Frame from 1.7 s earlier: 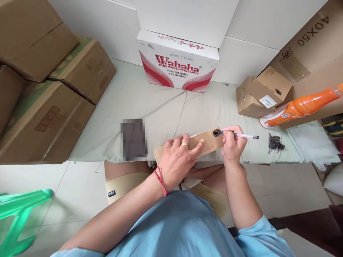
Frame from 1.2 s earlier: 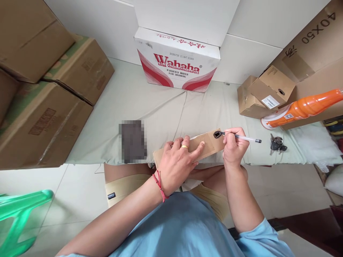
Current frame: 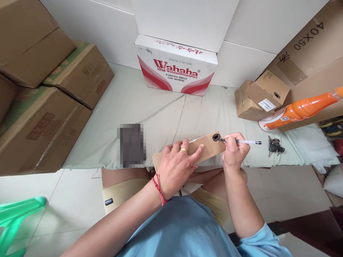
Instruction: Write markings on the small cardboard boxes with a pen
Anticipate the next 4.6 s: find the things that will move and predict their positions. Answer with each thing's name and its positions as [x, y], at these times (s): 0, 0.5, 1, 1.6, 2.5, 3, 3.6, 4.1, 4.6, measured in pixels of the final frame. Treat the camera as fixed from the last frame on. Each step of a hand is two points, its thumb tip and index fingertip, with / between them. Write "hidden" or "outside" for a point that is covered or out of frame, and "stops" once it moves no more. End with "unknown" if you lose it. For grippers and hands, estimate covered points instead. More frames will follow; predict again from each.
pen with black grip: [241, 141] [242, 142] [239, 141] [243, 144] [230, 141] stops
black smartphone: [132, 144] [132, 144] [132, 144] [132, 144] [132, 144] [132, 144] [133, 145] [130, 142] [117, 146]
left hand: [192, 162]/[201, 146] [192, 162]/[201, 146] [192, 162]/[201, 146] [192, 163]/[201, 146] [184, 166]/[188, 144] [193, 162]/[183, 138] [151, 155]/[124, 144] [142, 155]/[114, 137] [125, 158]/[101, 144]
right hand: [228, 138]/[225, 140] [230, 138]/[227, 138] [228, 136]/[224, 136] [238, 140]/[237, 137] [228, 160]/[225, 158] unknown

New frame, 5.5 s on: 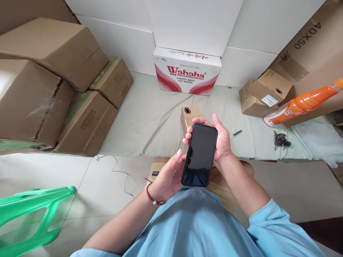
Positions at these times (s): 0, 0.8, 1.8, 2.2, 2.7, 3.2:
narrow small cardboard box: [191, 120] [191, 120] [191, 120] [191, 120] [202, 131] [231, 96]
black smartphone: [200, 155] [190, 159] [183, 130] [177, 129] [154, 140] [156, 140]
right hand: [212, 112]/[196, 121] [238, 126]/[225, 130] [223, 141]/[220, 144] [196, 161]/[212, 135] [211, 151]/[219, 135] [233, 107]/[243, 97]

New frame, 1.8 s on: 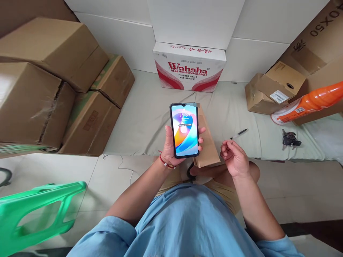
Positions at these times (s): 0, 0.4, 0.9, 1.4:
narrow small cardboard box: [205, 138] [205, 138] [205, 131] [236, 92]
black smartphone: [185, 131] [178, 130] [157, 140] [159, 139]
left hand: [166, 119]/[197, 122] [159, 119]/[190, 121] [144, 133]/[162, 131] [147, 134]/[164, 133]
right hand: [227, 142]/[224, 144] [199, 163]/[215, 136] [214, 152]/[222, 135] [238, 105]/[249, 94]

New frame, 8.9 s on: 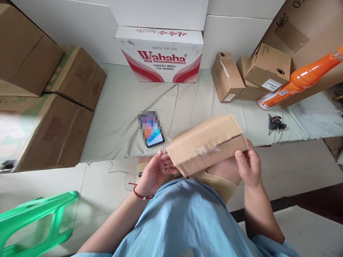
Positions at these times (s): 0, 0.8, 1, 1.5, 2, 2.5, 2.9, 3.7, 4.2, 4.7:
pen with black grip: [228, 121] [228, 121] [228, 121] [228, 121] [228, 121] [228, 121] [228, 121] [230, 122] [231, 113] [246, 105]
wider taped cardboard box: [207, 145] [206, 150] [202, 150] [193, 133] [205, 142] [212, 144] [197, 146] [202, 129] stops
left hand: [164, 151]/[176, 158] [175, 164]/[175, 144] [172, 163]/[170, 143] [167, 159]/[165, 137] [178, 167]/[174, 135] [191, 179]/[198, 156] [186, 185]/[191, 170] [207, 171]/[208, 153] [209, 158]/[217, 142] [211, 156]/[217, 141]

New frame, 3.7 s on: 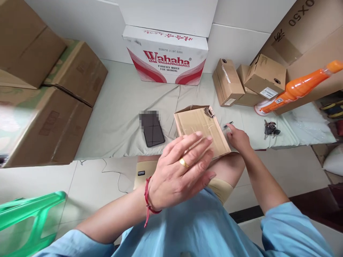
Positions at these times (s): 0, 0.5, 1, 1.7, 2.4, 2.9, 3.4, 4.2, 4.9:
pen with black grip: [228, 126] [230, 117] [245, 107] [228, 111] [236, 116] [225, 118] [235, 124] [236, 127] [230, 131]
wider taped cardboard box: [202, 131] [198, 132] [198, 129] [195, 129] [195, 129] [195, 131] [195, 132] [196, 132] [195, 135]
left hand: [212, 171]/[213, 154] [212, 159]/[220, 144] [214, 157]/[220, 143] [213, 158]/[221, 143] [213, 158]/[221, 143] [213, 158]/[220, 143] [212, 158]/[220, 144] [213, 157]/[219, 144] [153, 144]/[137, 134]
right hand: [229, 133]/[226, 127] [232, 123]/[233, 123] [236, 101]/[236, 103] [216, 109]/[213, 112] [227, 112]/[223, 119] [214, 112]/[211, 116] [227, 116]/[222, 121] [234, 117]/[230, 111] [228, 134]/[228, 126]

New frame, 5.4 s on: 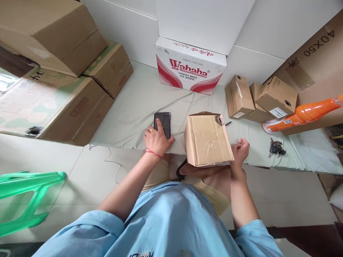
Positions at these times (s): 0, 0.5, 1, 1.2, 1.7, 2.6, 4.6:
black smartphone: [162, 125] [152, 130] [235, 165] [236, 168] [258, 178] [227, 136] [194, 117]
wider taped cardboard box: [209, 139] [209, 139] [209, 139] [209, 139] [209, 139] [197, 126] [216, 109]
left hand: [171, 136]/[156, 120] [154, 142]/[152, 133] [222, 195]/[215, 143] [228, 201]/[218, 149] [205, 196]/[216, 176] [191, 148]/[192, 126] [185, 115]/[183, 116]
right hand: [236, 146]/[240, 139] [245, 148]/[246, 146] [231, 179]/[218, 165] [249, 176]/[222, 162] [278, 172]/[236, 161] [244, 130]/[217, 122] [208, 110]/[185, 105]

